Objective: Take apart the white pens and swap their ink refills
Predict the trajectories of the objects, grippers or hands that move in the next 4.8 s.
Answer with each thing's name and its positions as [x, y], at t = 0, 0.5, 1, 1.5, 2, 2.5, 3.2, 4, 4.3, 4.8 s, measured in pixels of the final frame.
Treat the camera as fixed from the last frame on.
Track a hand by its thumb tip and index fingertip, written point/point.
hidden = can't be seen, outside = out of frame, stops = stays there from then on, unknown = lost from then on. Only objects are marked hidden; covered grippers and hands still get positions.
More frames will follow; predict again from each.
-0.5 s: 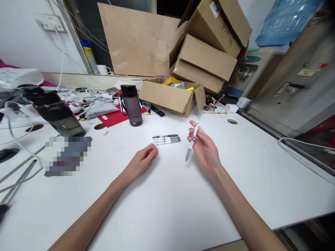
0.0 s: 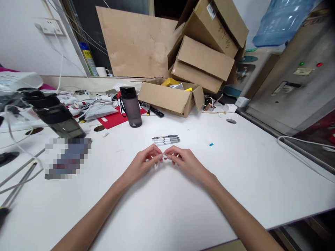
white pen with grey grip: [164, 157] [167, 144] [167, 168] stops
white pen with grey grip: [166, 143] [166, 143] [166, 143] [166, 143] [166, 143] [166, 143] [169, 142] [163, 149] [164, 151] [166, 154]
left hand: [164, 154]/[163, 158] [151, 145]/[149, 148] [153, 172]/[154, 170] [152, 173]/[154, 171] [151, 148]/[150, 147] [149, 145]/[149, 143] [149, 144]/[150, 141] [156, 151]/[157, 148] [155, 152]/[158, 149] [156, 153]/[160, 158]
right hand: [168, 156]/[164, 157] [183, 141]/[177, 144] [181, 167]/[178, 167] [181, 167]/[178, 166] [184, 147]/[182, 143] [182, 148]/[181, 141] [182, 143]/[182, 139] [176, 150]/[174, 155] [179, 150]/[177, 158] [177, 151]/[178, 159]

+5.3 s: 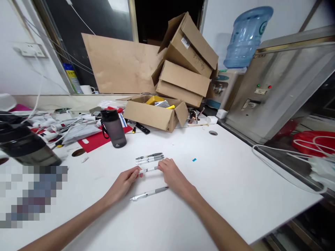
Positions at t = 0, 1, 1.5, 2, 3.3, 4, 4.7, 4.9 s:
left hand: [141, 169]/[142, 178] [143, 171]/[143, 181] [142, 170]/[143, 182] [140, 171]/[144, 180] [140, 171]/[138, 185] [141, 173]/[140, 186] [142, 173]/[146, 183] [139, 172]/[146, 181]
right hand: [160, 167]/[159, 173] [163, 167]/[158, 173] [161, 167]/[159, 174] [163, 162]/[158, 163] [157, 169]/[156, 176] [156, 169]/[154, 171] stops

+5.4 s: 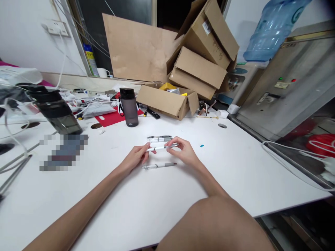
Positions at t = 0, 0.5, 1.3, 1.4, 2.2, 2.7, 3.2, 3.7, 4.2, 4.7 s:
white pen with grey grip: [160, 147] [160, 143] [157, 142] [157, 142] [156, 144] [150, 140] [153, 143] stops
grey pen grip section: hidden hidden [180, 136] [179, 135] [177, 140] [186, 138] [184, 136] [182, 137] [182, 138] [186, 141]
thin black ink refill: hidden hidden [169, 139] [169, 139] [169, 142] [179, 131] [174, 131] [173, 133] [173, 134] [176, 134]
left hand: [151, 143]/[154, 158] [153, 145]/[157, 145] [153, 144]/[156, 143] [153, 144]/[156, 143] [153, 145]/[156, 144] [149, 142]/[151, 140] [151, 144]/[154, 143] stops
right hand: [167, 149]/[169, 147] [170, 142]/[168, 137] [178, 136]/[175, 135] [178, 136]/[176, 135] [179, 136]/[176, 141] [187, 131]/[185, 139] [183, 133]/[182, 134] [182, 134]/[180, 134] [181, 135]/[180, 135] [185, 131]/[184, 140]

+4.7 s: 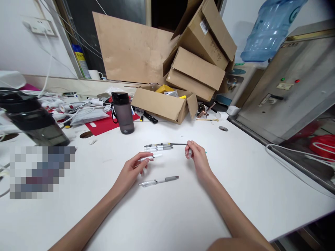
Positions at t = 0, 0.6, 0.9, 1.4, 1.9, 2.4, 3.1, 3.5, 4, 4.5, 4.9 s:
white pen with grey grip: [151, 157] [152, 156] [152, 156] [151, 156] [150, 155] [150, 154] [153, 156] [151, 155] [154, 157] [159, 160] [160, 159]
grey pen grip section: [189, 152] [185, 149] [184, 149] [185, 149] [185, 150] [184, 151] [174, 157] [182, 146] [175, 151] [172, 158] hidden
thin black ink refill: [177, 144] [174, 146] [174, 146] [174, 147] [174, 147] [173, 148] [167, 154] [167, 151] [166, 154] hidden hidden
right hand: [188, 141]/[187, 151] [183, 145]/[183, 149] [182, 146]/[181, 145] [183, 145]/[182, 145] [183, 146]/[182, 145] [182, 145]/[182, 149] [178, 146]/[170, 154] [183, 146]/[181, 144] [174, 152]/[172, 151] [169, 155]/[168, 155] [172, 156]/[168, 153]

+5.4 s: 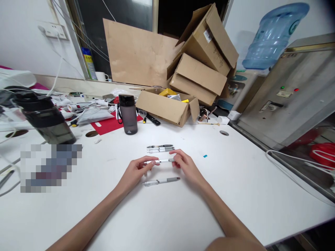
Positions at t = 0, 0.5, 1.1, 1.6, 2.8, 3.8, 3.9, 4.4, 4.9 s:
white pen with grey grip: [163, 161] [163, 162] [157, 162] [156, 166] [188, 152] [193, 151] [191, 151] stops
left hand: [156, 162]/[159, 161] [157, 163]/[159, 161] [151, 155]/[155, 155] [159, 162]/[160, 170] [150, 163]/[153, 164] [151, 165]/[154, 166] stops
right hand: [174, 157]/[170, 155] [174, 157]/[170, 156] [163, 167]/[161, 168] [161, 158]/[156, 156] [201, 139]/[203, 145] [207, 137]/[206, 141] [205, 138]/[205, 140] stops

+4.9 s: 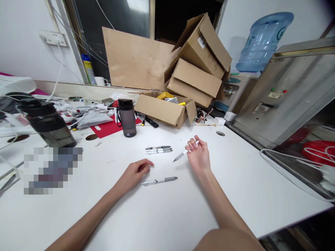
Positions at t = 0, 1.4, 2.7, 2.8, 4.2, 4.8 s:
white pen with grey grip: [186, 151] [182, 152] [159, 170] [159, 173] [158, 178] [158, 178]
left hand: [150, 167]/[154, 168] [150, 162]/[153, 161] [149, 171]/[149, 174] [149, 172]/[149, 175] [144, 157]/[144, 154] [145, 155]/[145, 151]
right hand: [198, 139]/[198, 140] [184, 141]/[182, 140] [170, 167]/[169, 169] [169, 169]/[169, 170] [174, 154]/[175, 149] [172, 152]/[173, 148]

